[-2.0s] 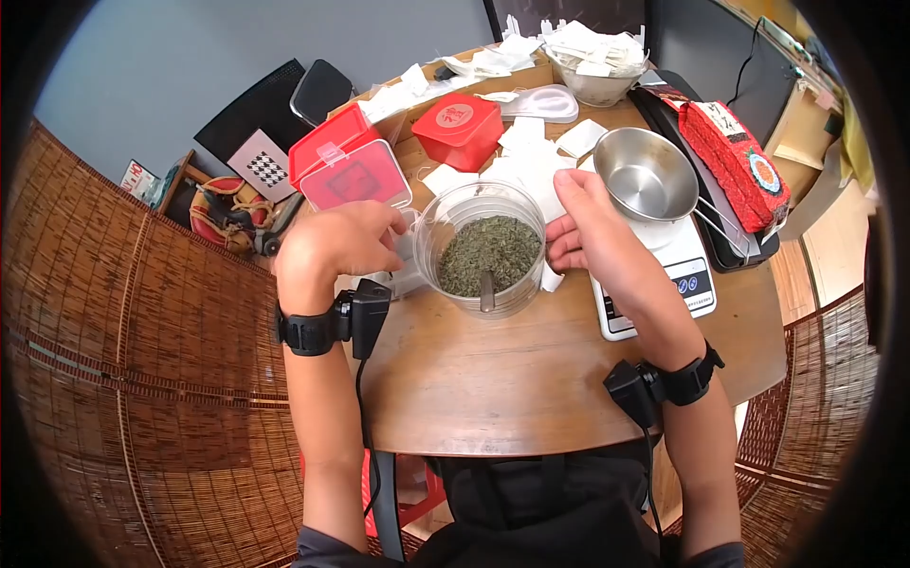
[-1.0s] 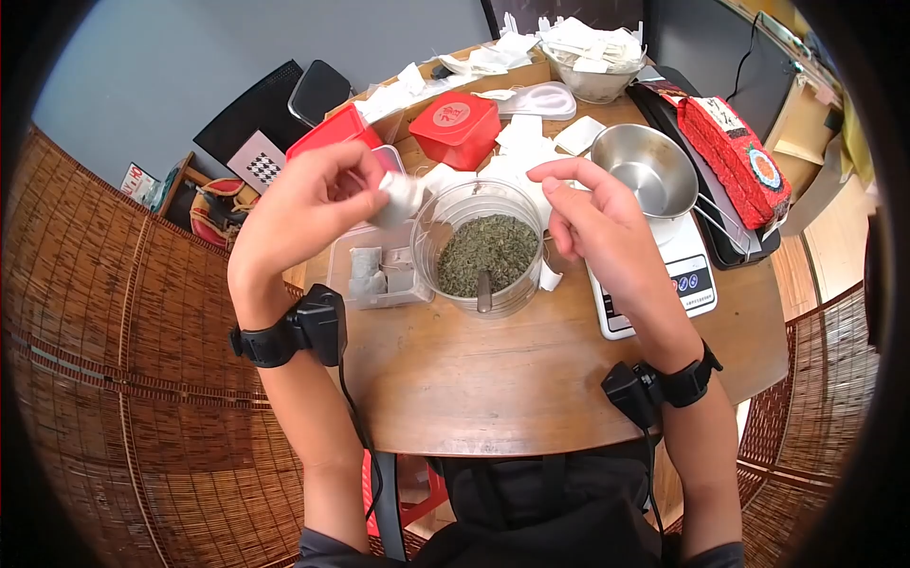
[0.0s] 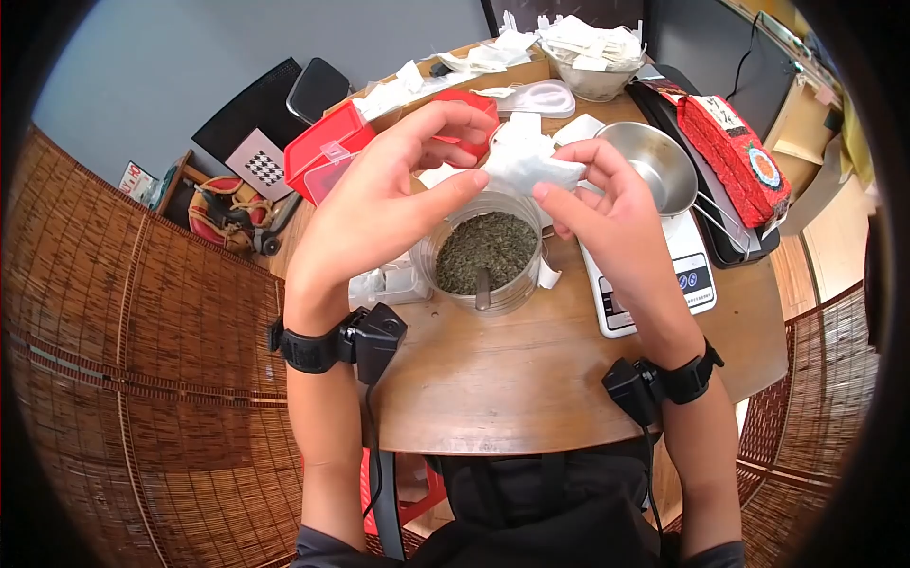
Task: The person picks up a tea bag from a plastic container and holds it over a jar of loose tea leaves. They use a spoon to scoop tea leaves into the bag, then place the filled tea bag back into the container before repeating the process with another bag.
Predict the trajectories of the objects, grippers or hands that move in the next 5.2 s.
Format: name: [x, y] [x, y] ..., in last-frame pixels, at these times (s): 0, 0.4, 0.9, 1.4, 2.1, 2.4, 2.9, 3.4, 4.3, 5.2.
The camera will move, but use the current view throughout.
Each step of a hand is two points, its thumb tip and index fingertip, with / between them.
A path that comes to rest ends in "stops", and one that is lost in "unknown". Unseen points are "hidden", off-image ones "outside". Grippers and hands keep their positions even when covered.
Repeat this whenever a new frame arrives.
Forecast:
white drawstring tea bag: [532, 170] [529, 187] [523, 184] [511, 179] [476, 184] [459, 185] [485, 191] [493, 201] [499, 198] [499, 207]
left hand: [485, 182]/[493, 125] [503, 193]/[506, 170] [502, 194]/[499, 170] [510, 199]/[505, 155] [484, 190]/[472, 161] [466, 177]/[451, 159] [480, 198]/[475, 164] [491, 209]/[487, 179] [486, 171]/[490, 168] [484, 183]/[493, 160]
right hand: [539, 187]/[551, 161] [530, 199]/[537, 168] [527, 199]/[530, 162] [530, 197]/[540, 164] [534, 195]/[540, 165] [533, 194]/[539, 165] [521, 224]/[516, 178] [520, 214]/[515, 182] [527, 219]/[516, 168] [521, 218]/[517, 181]

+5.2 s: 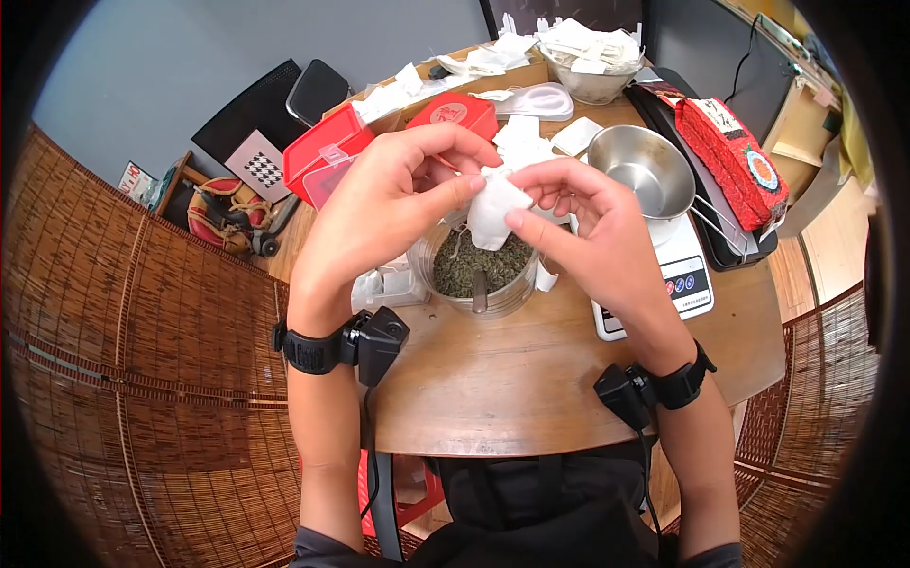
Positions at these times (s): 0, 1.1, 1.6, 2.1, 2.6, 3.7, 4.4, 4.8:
white drawstring tea bag: [496, 210] [498, 190] [508, 187] [510, 194] [506, 194] hidden hidden hidden
left hand: [481, 186]/[490, 164] [496, 214]/[487, 197] [488, 195]/[484, 185] [492, 185]/[489, 177] [491, 176]/[489, 172] [341, 239]/[342, 236] [402, 279]/[404, 250] [393, 268]/[383, 247]
right hand: [518, 222]/[514, 185] [518, 208]/[520, 171] [543, 184]/[539, 169] [526, 199]/[528, 169] [525, 196]/[526, 160] [535, 189]/[539, 191] [549, 167]/[543, 176] [543, 173]/[533, 179]

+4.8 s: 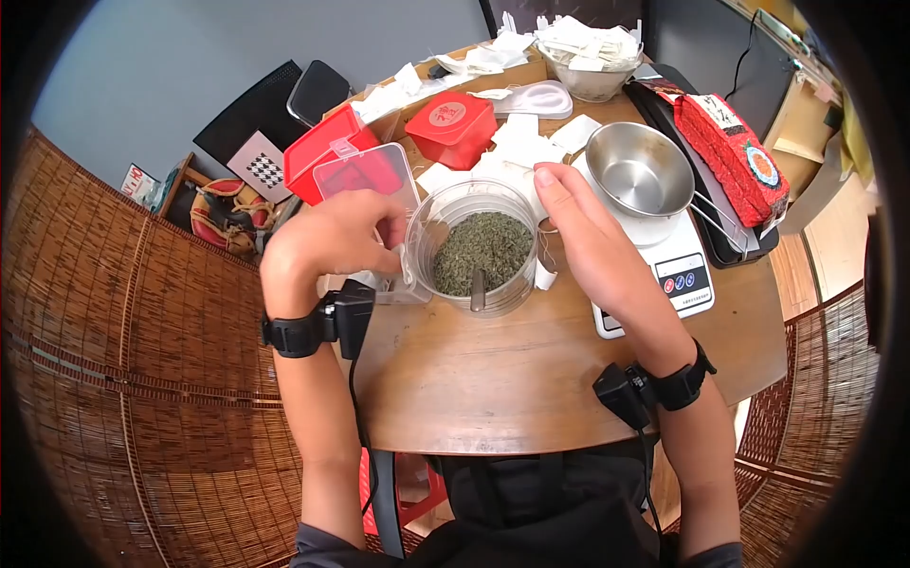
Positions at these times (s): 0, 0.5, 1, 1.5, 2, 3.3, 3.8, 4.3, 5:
white drawstring tea bag: [402, 261] [400, 178] [426, 189] [438, 196] [445, 194] [447, 212] [439, 204] [434, 213] [453, 210]
left hand: [393, 267]/[382, 246] [401, 156]/[395, 162] [441, 184]/[430, 174] [451, 203]/[441, 183] [454, 204]/[450, 178] [455, 206]/[462, 183] [442, 221]/[453, 184] [434, 209]/[438, 190] [430, 203]/[453, 180]

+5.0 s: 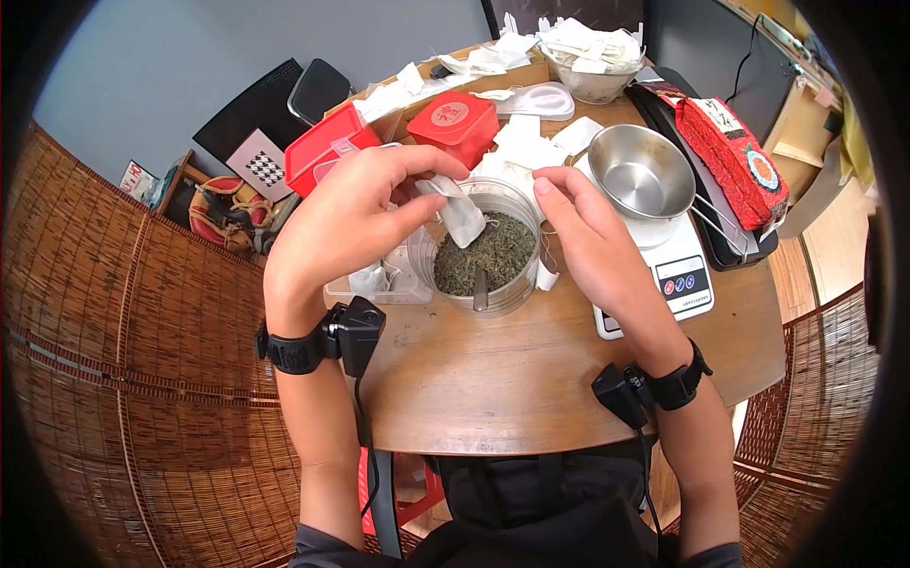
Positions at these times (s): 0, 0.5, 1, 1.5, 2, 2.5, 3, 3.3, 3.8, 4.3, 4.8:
white drawstring tea bag: [456, 210] [457, 214] [476, 216] [495, 219] [500, 204] [499, 199] [498, 214] [497, 221] [501, 211] [504, 205] [502, 195]
left hand: [433, 202]/[456, 179] [463, 194]/[462, 177] [470, 213]/[483, 174] [488, 210]/[465, 197] [476, 210]/[462, 188] [472, 196]/[461, 185] [472, 216]/[485, 165] [463, 236]/[498, 161] [474, 221]/[505, 145] [480, 230]/[496, 179] [487, 193]/[470, 186]
right hand: [538, 181]/[533, 185] [540, 180]/[528, 183] [528, 197]/[535, 166] [512, 221]/[509, 197] [522, 205]/[520, 197] [513, 230]/[504, 184] [520, 201]/[513, 193] [519, 211]/[513, 200] [520, 207]/[514, 195] [526, 194]/[516, 187] [539, 189]/[547, 181]

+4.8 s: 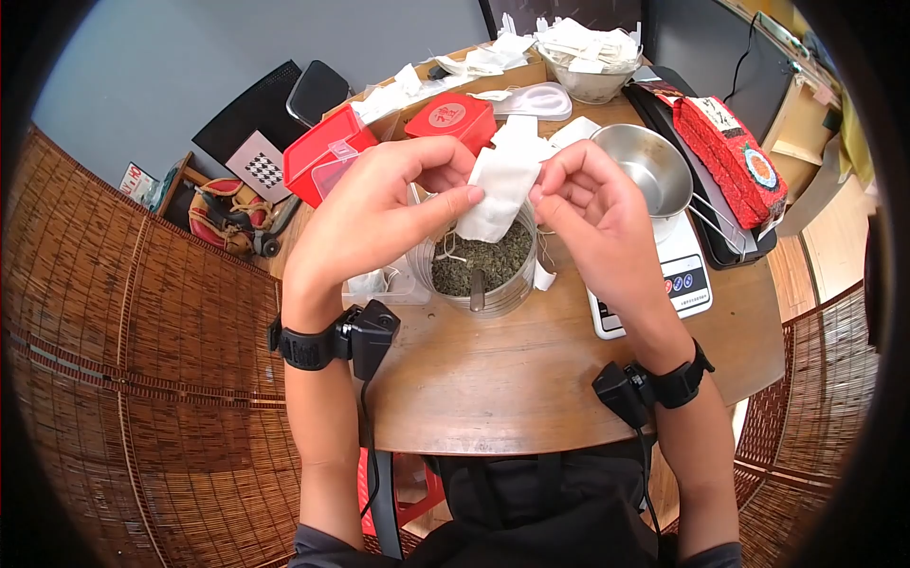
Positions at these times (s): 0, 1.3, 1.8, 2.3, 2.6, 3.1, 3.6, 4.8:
left hand: [483, 194]/[466, 187] [468, 193]/[464, 184] [472, 198]/[459, 193] [470, 193]/[477, 183] [465, 187]/[474, 184] [467, 195]/[476, 191] [469, 200]/[474, 195] [472, 237]/[486, 169]
right hand: [535, 190]/[543, 182] [518, 231]/[521, 153] [516, 241]/[511, 162] [519, 236]/[509, 169] [508, 249]/[495, 170] [506, 253]/[494, 172] [504, 250]/[492, 157] [522, 195]/[514, 179]

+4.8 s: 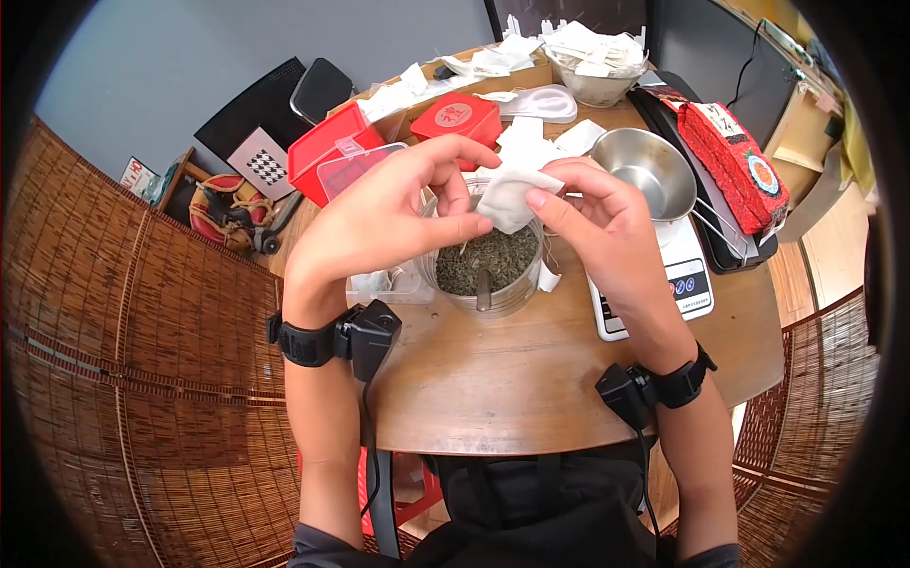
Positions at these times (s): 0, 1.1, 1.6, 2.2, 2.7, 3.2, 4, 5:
white drawstring tea bag: [515, 197] [514, 193] [514, 189] [513, 188] [513, 191] [515, 175] [513, 176] [503, 191]
left hand: [479, 237]/[494, 170] [490, 204]/[488, 175] [507, 226]/[492, 215] [495, 202]/[480, 198] [473, 200]/[474, 178] [462, 160]/[458, 149] [465, 194]/[463, 177] [480, 173]/[486, 163]
right hand: [531, 196]/[522, 180] [518, 219]/[512, 179] [513, 218]/[518, 160] [521, 226]/[515, 171] [533, 204]/[530, 157] [536, 191]/[539, 158] [546, 180]/[549, 155] [514, 255]/[506, 172]

